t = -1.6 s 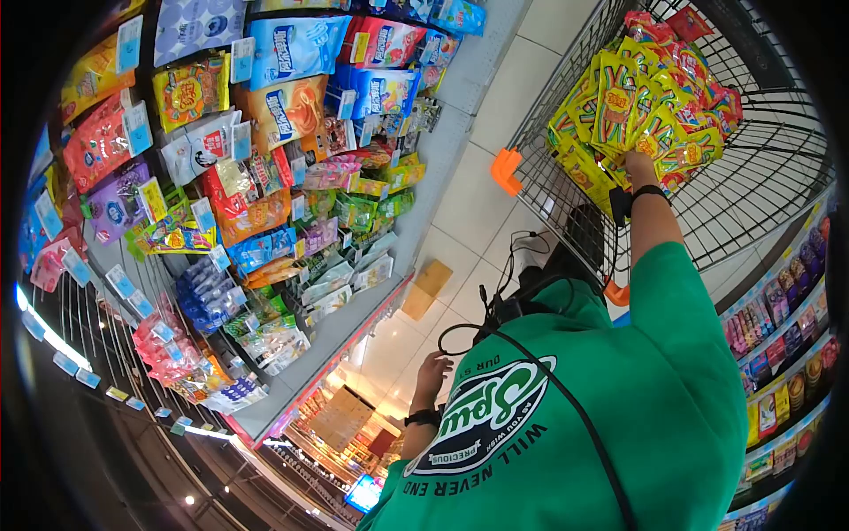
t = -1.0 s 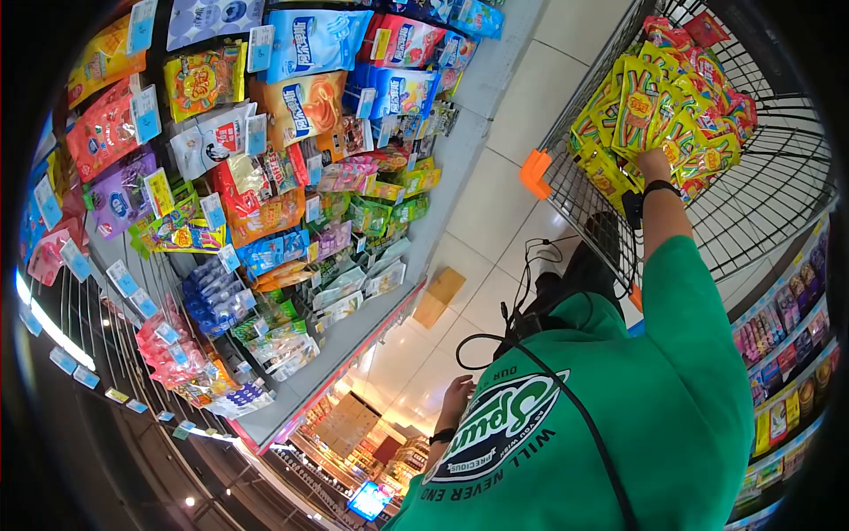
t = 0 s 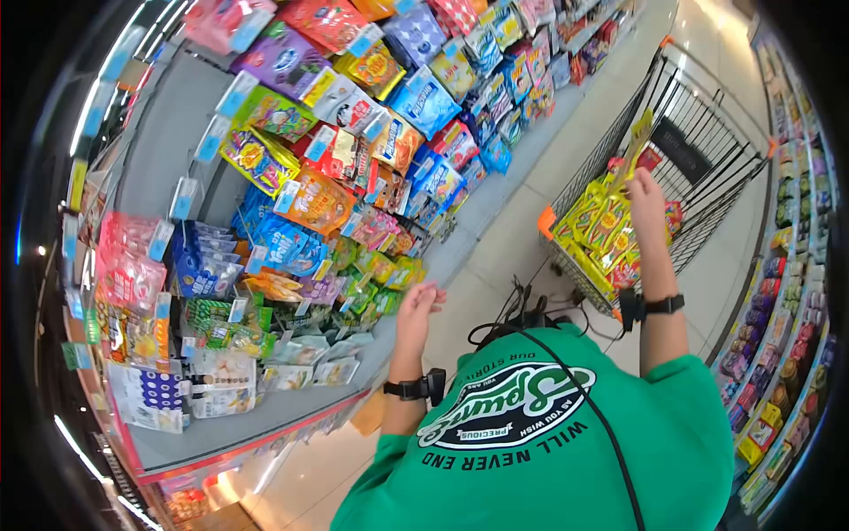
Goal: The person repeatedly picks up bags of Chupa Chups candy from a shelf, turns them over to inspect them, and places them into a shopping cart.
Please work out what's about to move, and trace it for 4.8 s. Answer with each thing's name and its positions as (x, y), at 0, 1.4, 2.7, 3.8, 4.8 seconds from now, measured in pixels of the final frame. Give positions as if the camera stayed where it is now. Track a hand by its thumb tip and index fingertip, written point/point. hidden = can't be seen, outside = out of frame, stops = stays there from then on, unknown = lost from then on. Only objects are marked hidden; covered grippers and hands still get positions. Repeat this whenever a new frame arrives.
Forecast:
yellow Chupa Chups candy bag: (631, 153) (352, 345) (596, 259) (583, 266) (583, 266)
yellow Chupa Chups candy bag: (599, 212) (599, 212) (599, 212) (596, 225) (630, 177)
left hand: (432, 292)/(436, 282) (367, 390)/(372, 359) (457, 298)/(453, 293) (472, 369)/(465, 372) (538, 241)/(528, 223)
right hand: (622, 187)/(621, 189) (407, 402)/(406, 388) (619, 273)/(620, 265) (603, 236)/(606, 241) (627, 187)/(626, 192)

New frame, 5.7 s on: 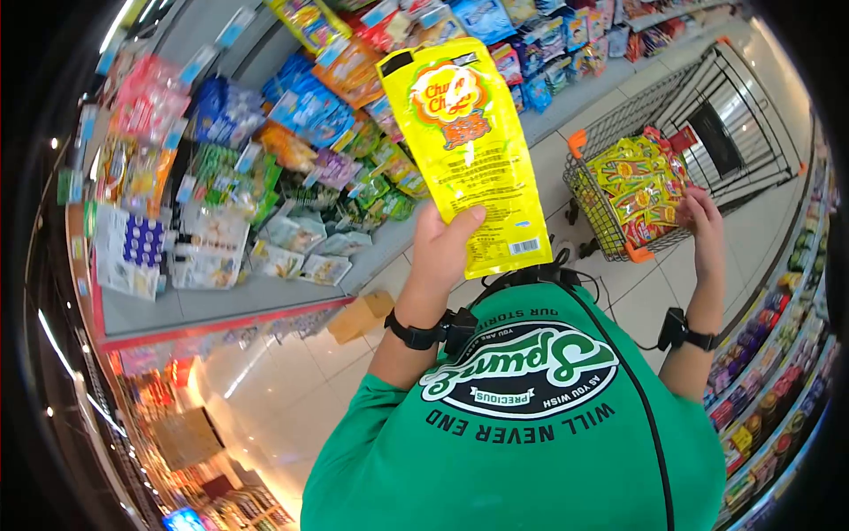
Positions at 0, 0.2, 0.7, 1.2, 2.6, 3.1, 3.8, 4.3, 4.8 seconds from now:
yellow Chupa Chups candy bag: (466, 157) (447, 178) (369, 222) (406, 183) (597, 214) (597, 214) (597, 214) hidden hidden
yellow Chupa Chups candy bag: hidden hidden hidden hidden (636, 204) (636, 204) (636, 195) (608, 66) (435, 141)
left hand: (481, 209)/(485, 182) (436, 246)/(441, 219) (341, 306)/(335, 283) (386, 317)/(389, 290) (458, 314)/(457, 316) (455, 305)/(449, 308) (468, 295)/(463, 299) (541, 132)/(518, 113) (450, 209)/(452, 183)
right hand: (689, 198)/(682, 193) (634, 232)/(624, 226) (384, 332)/(377, 317) (387, 305)/(376, 275) (631, 229)/(629, 225) (632, 201)/(634, 217) (640, 193)/(638, 200) (608, 84)/(602, 78) (481, 161)/(468, 150)

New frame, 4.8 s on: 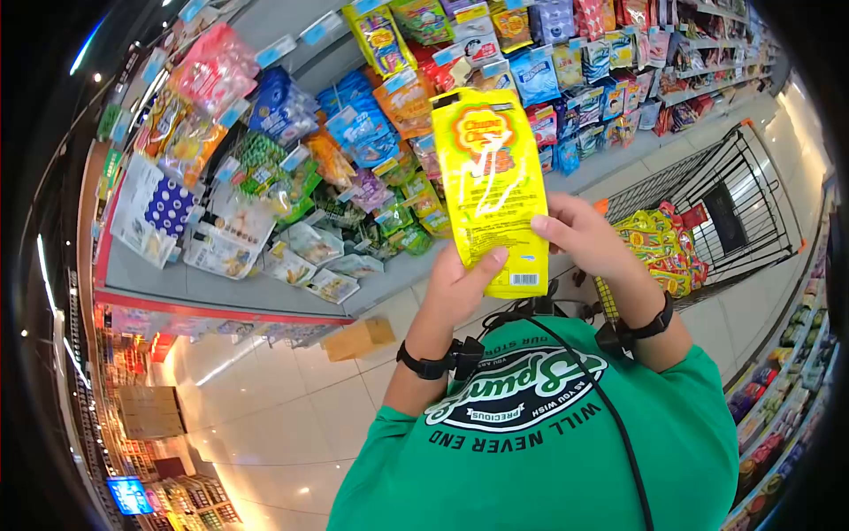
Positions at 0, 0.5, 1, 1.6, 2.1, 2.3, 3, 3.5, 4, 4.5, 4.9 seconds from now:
yellow Chupa Chups candy bag: (492, 190) (466, 206) (565, 174) (626, 247) (597, 281) (597, 281) (597, 281) (597, 281) hidden hidden hidden
yellow Chupa Chups candy bag: (642, 237) (642, 237) (642, 237) (642, 237) (642, 237) (642, 237) (636, 237) (671, 198) (587, 182) (486, 197) (446, 223)
left hand: (503, 251)/(506, 230) (454, 324)/(440, 262) (434, 275)/(439, 254) (434, 398)/(431, 396) (467, 290)/(462, 284) (470, 337)/(461, 335) (483, 307)/(474, 310) (540, 235)/(534, 240) (615, 170)/(615, 174) (504, 224)/(506, 209) (454, 303)/(452, 274)
right hand: (538, 216)/(525, 205) (466, 272)/(456, 252) (564, 223)/(554, 206) (637, 266)/(639, 262) (626, 275)/(627, 278) (637, 248)/(634, 252) (641, 245)/(638, 249) (675, 197)/(672, 198) (642, 191)/(645, 180) (544, 263)/(527, 255) (487, 342)/(477, 295)

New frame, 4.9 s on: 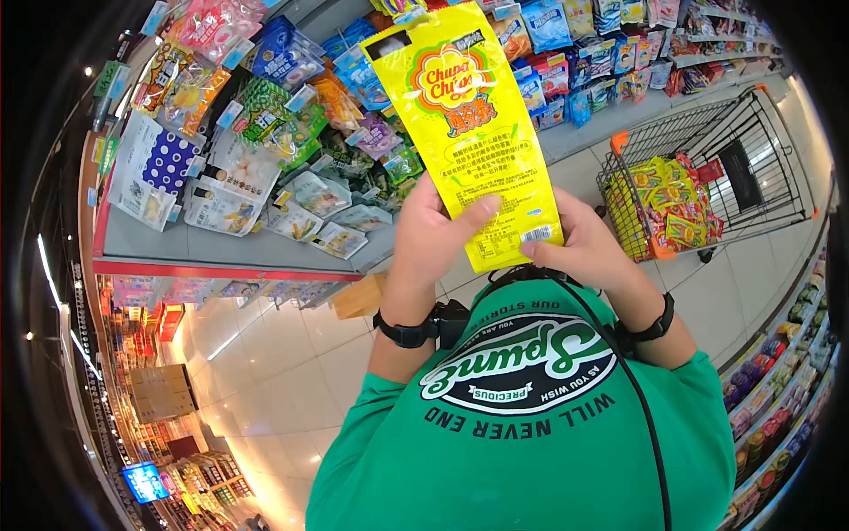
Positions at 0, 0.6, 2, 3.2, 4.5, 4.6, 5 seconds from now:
yellow Chupa Chups candy bag: (468, 137) (520, 123) (636, 201) (636, 201) hidden hidden hidden
yellow Chupa Chups candy bag: (686, 231) (686, 231) (685, 228) (709, 195) (715, 214) (704, 246) (671, 298)
left hand: (490, 196)/(486, 167) (541, 214)/(540, 192) (765, 81)/(753, 86) (751, 103)/(748, 101) (652, 287)/(657, 256) (621, 293)/(603, 263) (595, 347)/(593, 319)
right hand: (527, 246)/(512, 196) (572, 219)/(556, 208) (669, 227)/(666, 230) (704, 192)/(697, 200) (678, 227)/(652, 205) (676, 241)/(648, 218) (644, 319)/(628, 268)

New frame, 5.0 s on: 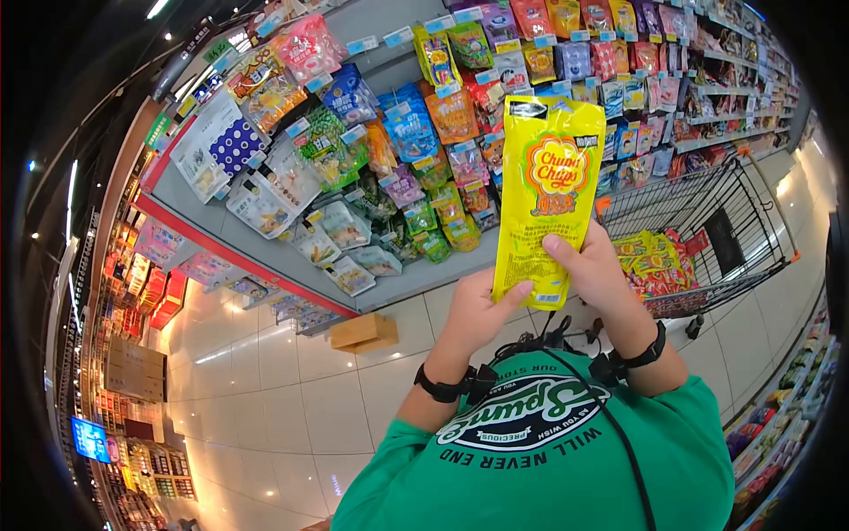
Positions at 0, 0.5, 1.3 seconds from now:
yellow Chupa Chups candy bag: (547, 200) (542, 217) (495, 219)
left hand: (527, 286)/(528, 271) (525, 293)/(524, 276) (491, 289)/(491, 267)
right hand: (548, 239)/(538, 215) (543, 237)/(536, 209) (486, 213)/(481, 191)

